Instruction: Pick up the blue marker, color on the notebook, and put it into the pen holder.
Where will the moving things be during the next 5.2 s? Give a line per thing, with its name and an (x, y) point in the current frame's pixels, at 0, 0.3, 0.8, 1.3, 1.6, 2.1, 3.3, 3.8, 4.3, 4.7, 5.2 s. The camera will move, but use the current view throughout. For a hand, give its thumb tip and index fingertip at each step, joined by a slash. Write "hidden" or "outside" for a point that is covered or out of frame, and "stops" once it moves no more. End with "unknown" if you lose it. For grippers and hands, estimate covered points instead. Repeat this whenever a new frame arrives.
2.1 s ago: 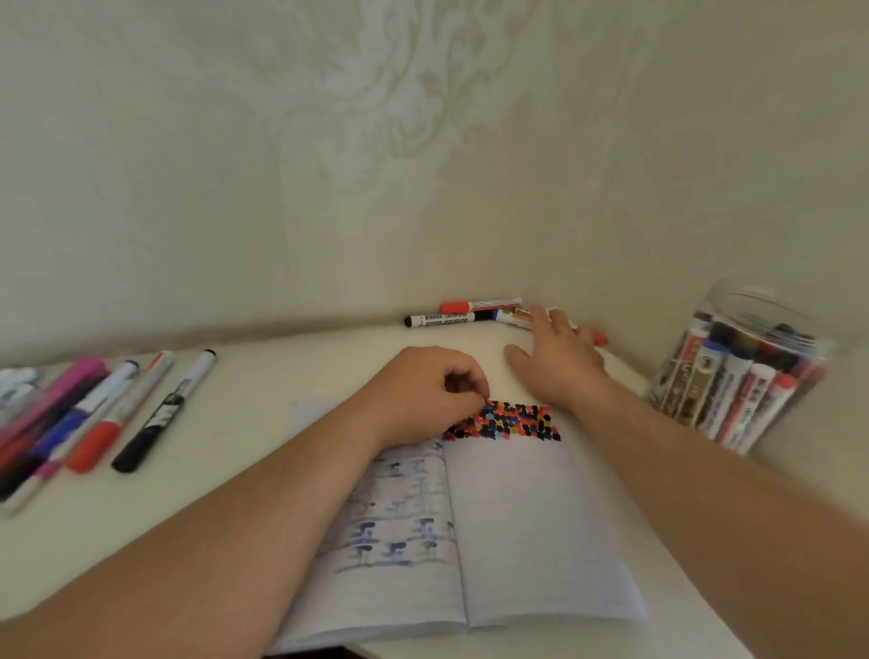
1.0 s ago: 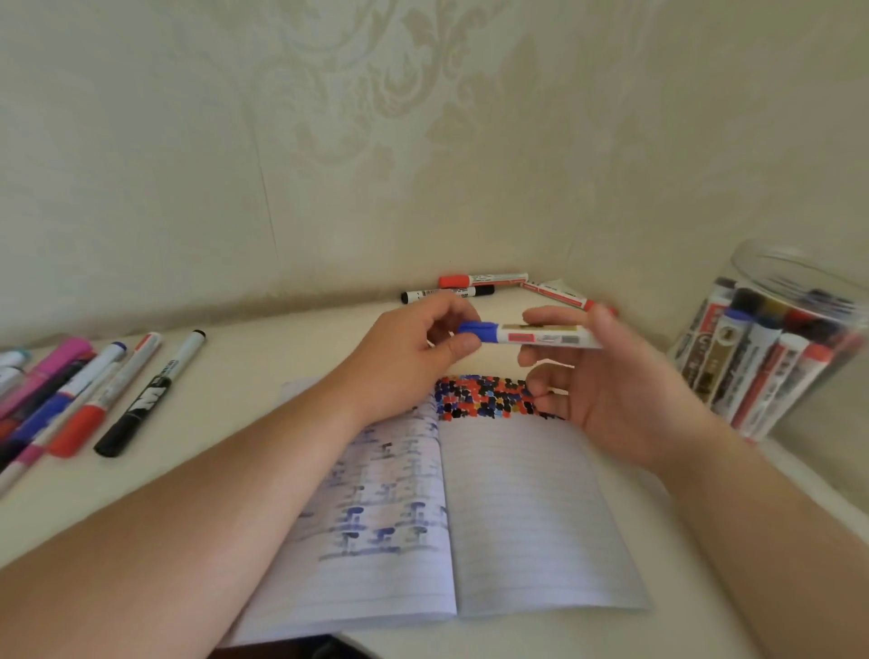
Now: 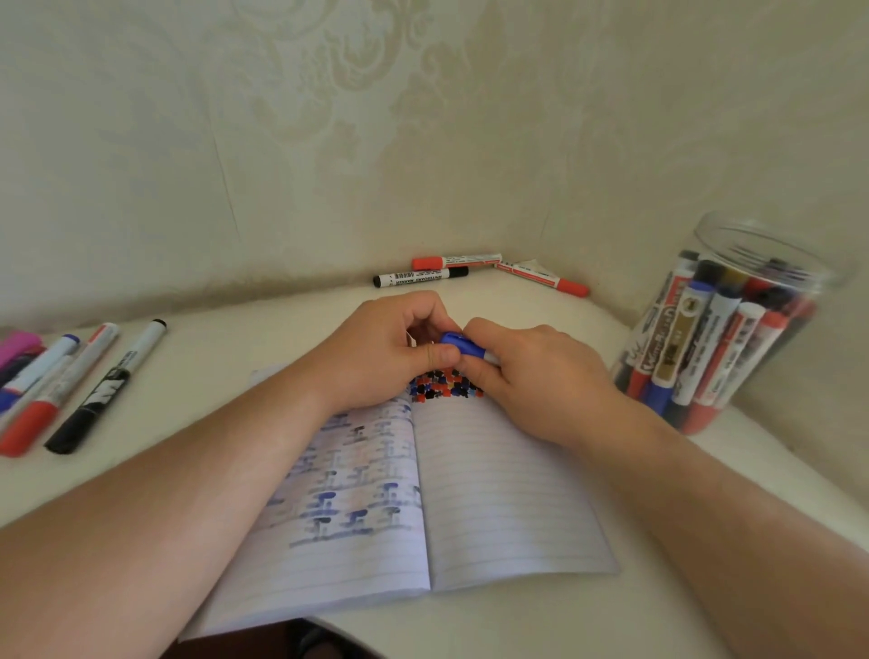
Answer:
blue-capped white marker: (486, 355) (492, 354) (590, 309) (555, 349) (552, 351) (551, 353) (572, 326) (520, 322) (503, 335) (503, 367) (485, 324)
left hand: (457, 351)/(456, 341) (457, 345)/(453, 337) (458, 378)/(481, 370) (474, 422)/(483, 381) (474, 419)/(484, 379) (474, 419)/(485, 380) (431, 320)/(454, 307) (419, 300)/(442, 306) (441, 330)/(471, 314) (442, 355)/(468, 355) (446, 348)/(461, 341)
right hand: (454, 352)/(475, 351) (454, 352)/(477, 336) (537, 314)/(547, 304) (499, 366)/(528, 372) (503, 367)/(530, 374) (503, 369)/(529, 377) (522, 325)/(541, 316) (541, 321)/(499, 302) (515, 346)/(490, 319) (448, 373)/(522, 386) (466, 334)/(481, 354)

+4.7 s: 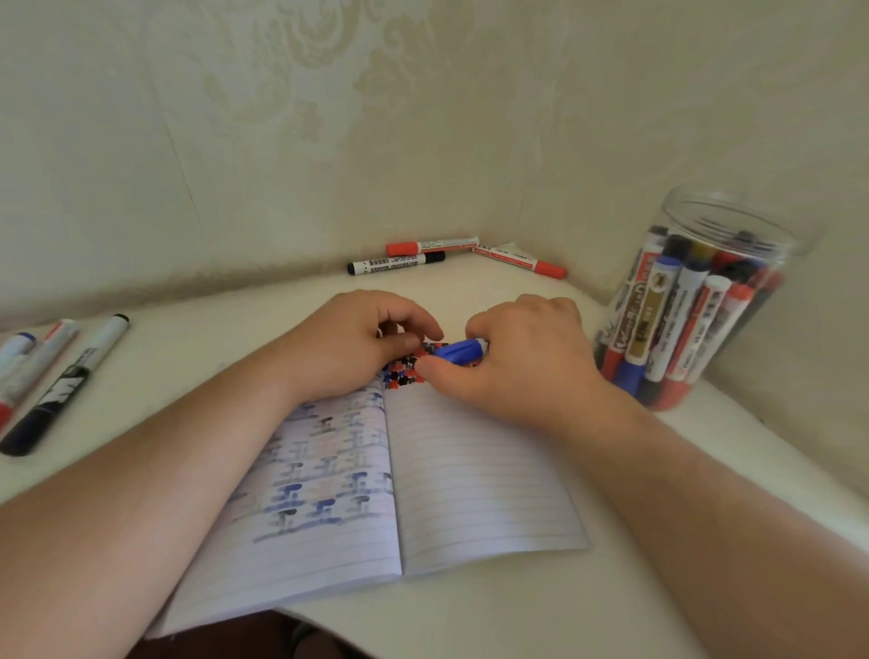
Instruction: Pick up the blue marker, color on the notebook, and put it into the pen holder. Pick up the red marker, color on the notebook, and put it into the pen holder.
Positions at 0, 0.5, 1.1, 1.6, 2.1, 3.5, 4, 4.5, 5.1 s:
blue-capped white marker: (475, 349) (452, 306) (815, 135) (738, 173) hidden hidden hidden hidden hidden
red-capped white marker: (520, 261) (520, 261) (520, 261) (520, 261) (520, 261) (500, 307) (451, 338) (446, 314) (456, 334)
left hand: (417, 340)/(442, 340) (420, 333)/(435, 325) (421, 358)/(434, 359) (422, 353)/(433, 353) (422, 351)/(434, 349) (431, 337)/(434, 345) (452, 349)/(449, 330) (427, 318)/(419, 293) (424, 322)/(424, 323)
right hand: (418, 358)/(496, 368) (432, 316)/(449, 336) (814, 100)/outside (727, 148)/(798, 104) (679, 153)/(676, 219) (500, 311)/(509, 291) (464, 326)/(463, 309) (438, 321)/(450, 300) (425, 328)/(453, 334)

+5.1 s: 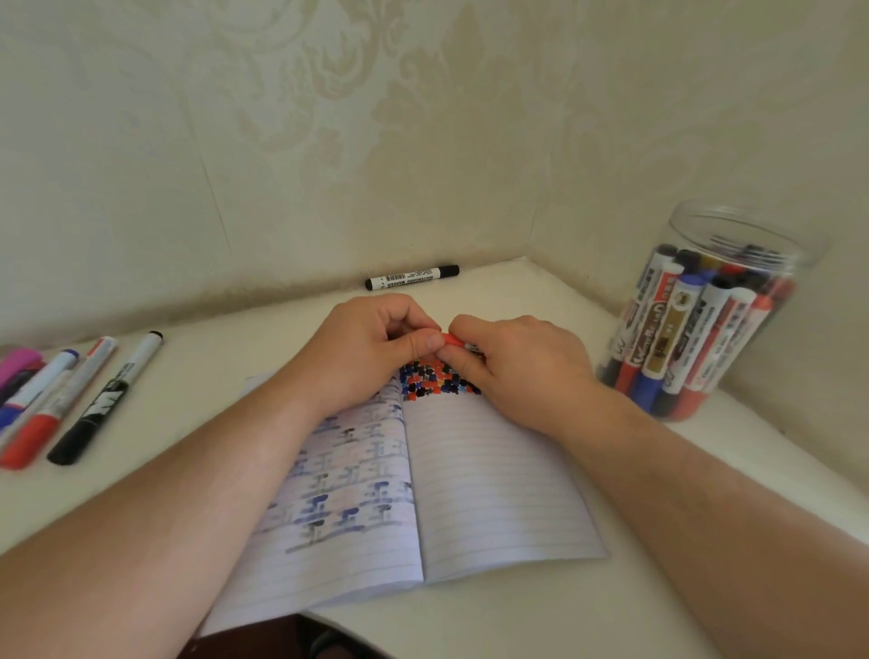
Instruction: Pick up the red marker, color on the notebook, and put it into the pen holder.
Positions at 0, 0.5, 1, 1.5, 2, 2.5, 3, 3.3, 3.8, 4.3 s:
red-capped white marker: (471, 348) (489, 344) (581, 324) (550, 344) (547, 347) (549, 344) (549, 344) (548, 344) (544, 329) (495, 321)
left hand: (441, 336)/(440, 337) (440, 332)/(437, 332) (455, 393)/(464, 366) (465, 417)/(463, 372) (464, 415)/(462, 373) (464, 416)/(462, 374) (466, 416)/(464, 373) (463, 409)/(465, 373) (426, 350)/(432, 335) (427, 329)/(432, 325)
right hand: (442, 342)/(468, 347) (440, 349)/(483, 330) (524, 303)/(537, 333) (503, 360)/(530, 368) (508, 359)/(527, 365) (507, 358)/(529, 363) (507, 360)/(531, 366) (511, 359)/(535, 364) (501, 327)/(528, 334) (527, 303)/(489, 315)

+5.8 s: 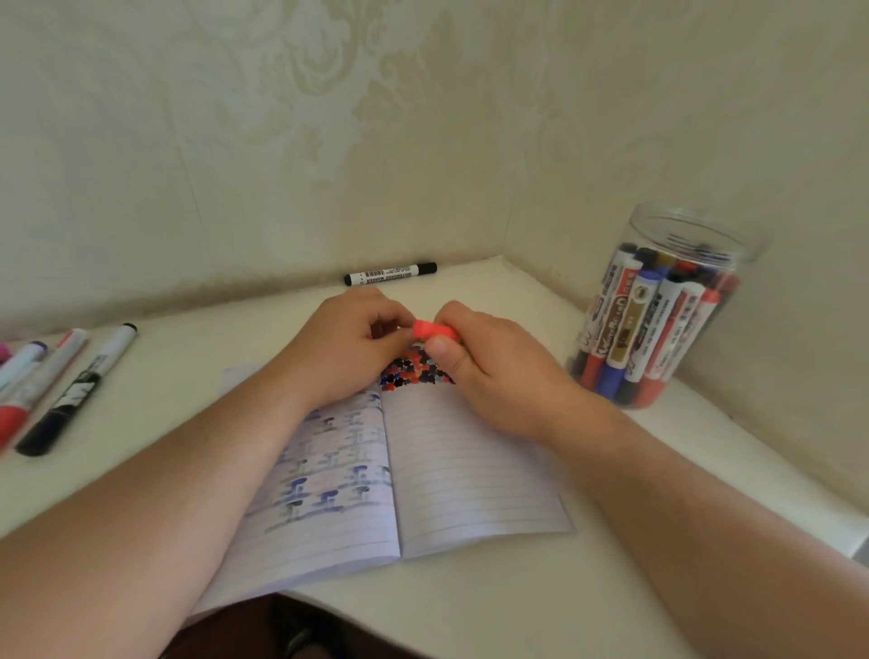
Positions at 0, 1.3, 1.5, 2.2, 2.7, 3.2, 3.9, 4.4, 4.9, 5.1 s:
red-capped white marker: (443, 334) (714, 173) (667, 216) hidden hidden hidden hidden hidden hidden hidden
red-capped marker with gold label: hidden (425, 336) (425, 337) (428, 343) (425, 325) (428, 313) (416, 325) (521, 267) (547, 326) (553, 330)
left hand: (415, 332)/(423, 332) (424, 340)/(427, 309) (422, 339)/(426, 311) (409, 331)/(423, 324) (422, 322)/(424, 308) (401, 304)/(394, 293) (413, 320)/(408, 319) (396, 323)/(423, 341) (450, 399)/(435, 359) (450, 398)/(434, 357)
right hand: (420, 338)/(446, 355) (711, 148)/(741, 121) (669, 168)/(650, 189) (657, 152)/(662, 221) (421, 329)/(427, 312) (427, 323)/(418, 308) (403, 328)/(421, 335) (521, 276)/(496, 219) (485, 341)/(498, 339) (491, 352)/(513, 355)

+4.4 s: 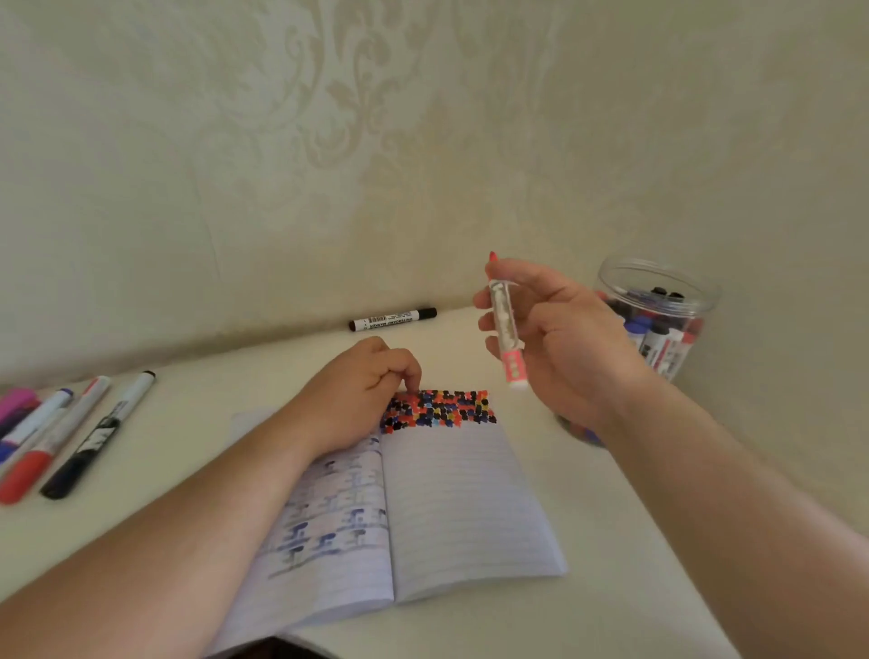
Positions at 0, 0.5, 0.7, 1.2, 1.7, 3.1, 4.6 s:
red-capped marker with gold label: (505, 323) (535, 375) (541, 380) (528, 385) (525, 388) (498, 371) (478, 413)
left hand: (395, 371)/(420, 388) (445, 445)/(431, 406) (445, 444)/(431, 403) (442, 441)/(427, 405) (443, 442)/(428, 406) (404, 372)/(410, 353) (411, 382)/(427, 386)
right hand: (509, 329)/(483, 280) (478, 388)/(490, 386) (485, 399)/(505, 402) (475, 400)/(501, 412) (476, 404)/(503, 414) (485, 365)/(465, 355) (445, 410)/(488, 424)

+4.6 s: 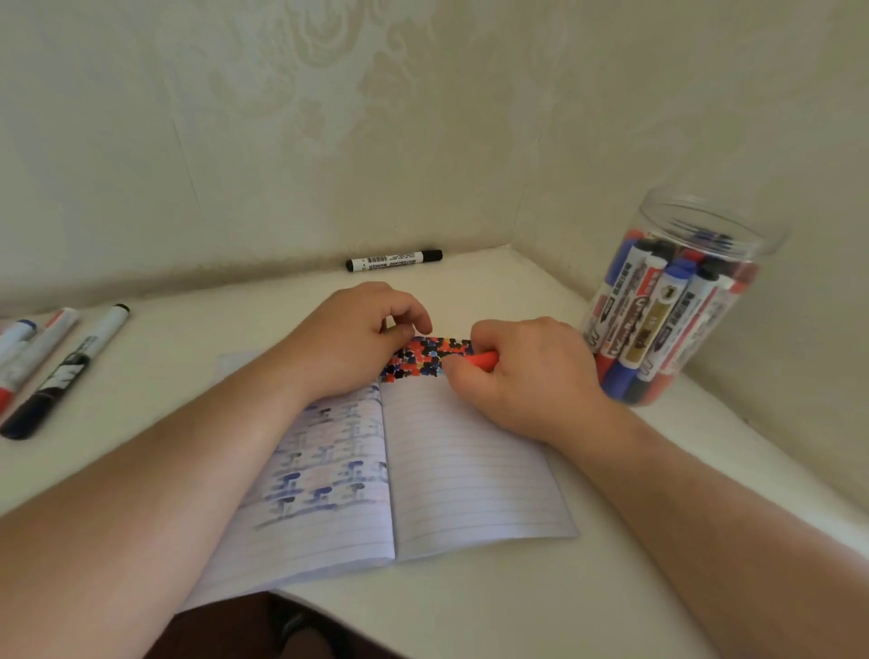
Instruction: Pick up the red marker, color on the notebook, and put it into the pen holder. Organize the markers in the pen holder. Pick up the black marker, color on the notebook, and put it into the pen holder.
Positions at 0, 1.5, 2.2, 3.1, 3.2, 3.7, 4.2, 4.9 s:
red-capped marker with gold label: (489, 361) (737, 146) (748, 147) outside outside (839, 296) (748, 302) hidden
clear plastic pen holder with markers: (672, 300) (672, 300) (672, 300) (707, 344) (717, 354) (722, 377) (707, 356) (651, 314)
black-capped white marker: (394, 260) (394, 260) (394, 260) (394, 260) (394, 260) (394, 260) (394, 260) (363, 265)
left hand: (414, 326)/(431, 331) (414, 335)/(424, 338) (417, 336)/(415, 329) (762, 462)/(754, 269) (773, 481)/(765, 274) (805, 505)/(822, 285) (812, 478)/(770, 265) (463, 293)/(478, 266)
right hand: (454, 357)/(498, 374) (786, 86)/(768, 95) (794, 69)/(777, 97) outside outside outside/(857, 281) (784, 298)/(778, 285) (676, 235)/(690, 209)

